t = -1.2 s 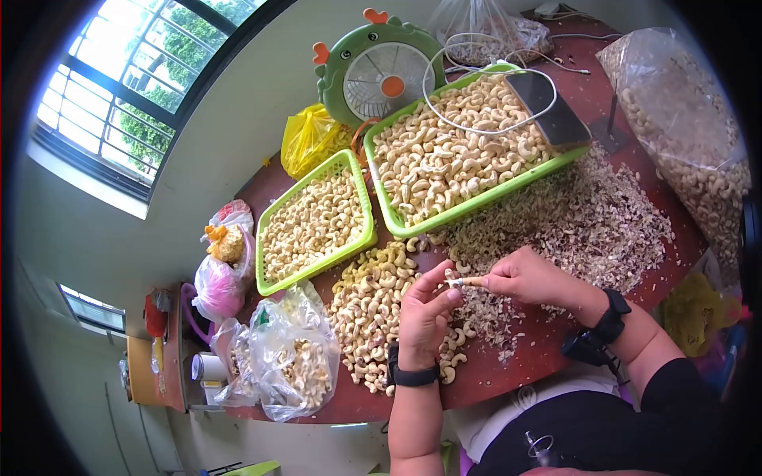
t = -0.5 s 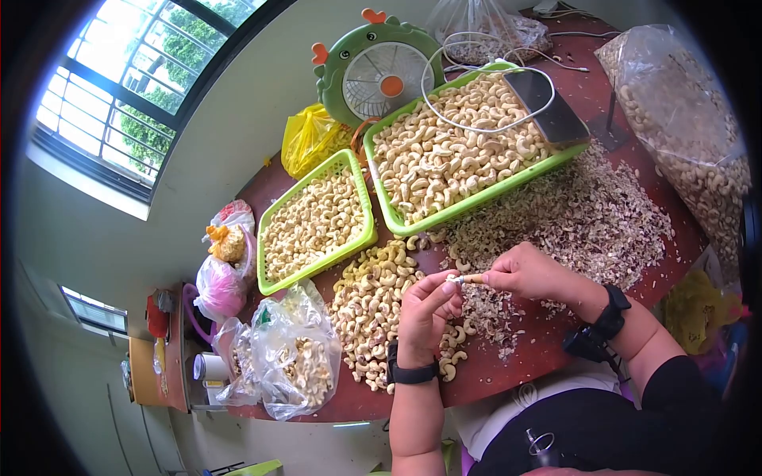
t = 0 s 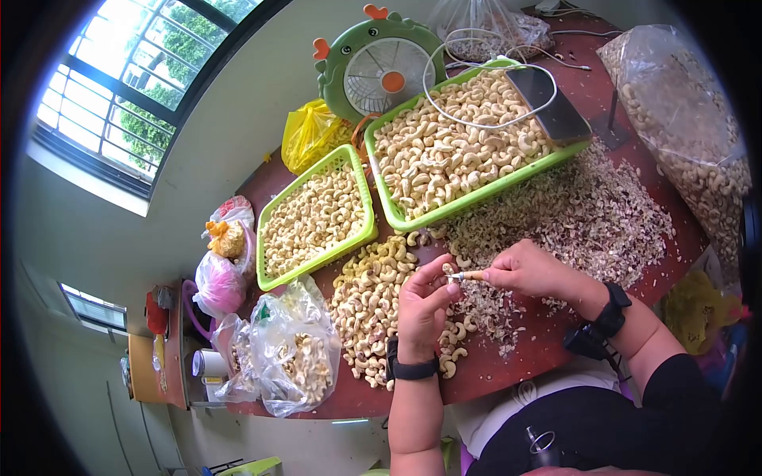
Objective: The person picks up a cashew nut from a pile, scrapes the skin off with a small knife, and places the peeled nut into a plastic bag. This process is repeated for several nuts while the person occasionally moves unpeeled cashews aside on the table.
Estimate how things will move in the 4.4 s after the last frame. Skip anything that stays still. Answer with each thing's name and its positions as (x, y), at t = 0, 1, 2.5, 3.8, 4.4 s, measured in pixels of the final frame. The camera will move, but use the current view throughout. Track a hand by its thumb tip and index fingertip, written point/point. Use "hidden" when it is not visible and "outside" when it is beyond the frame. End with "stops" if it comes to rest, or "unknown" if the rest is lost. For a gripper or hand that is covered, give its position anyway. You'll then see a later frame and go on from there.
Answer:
left hand: (454, 287)/(446, 257) (445, 281)/(451, 262) (450, 274)/(441, 261) (438, 274)/(433, 262) (436, 273)/(430, 264)

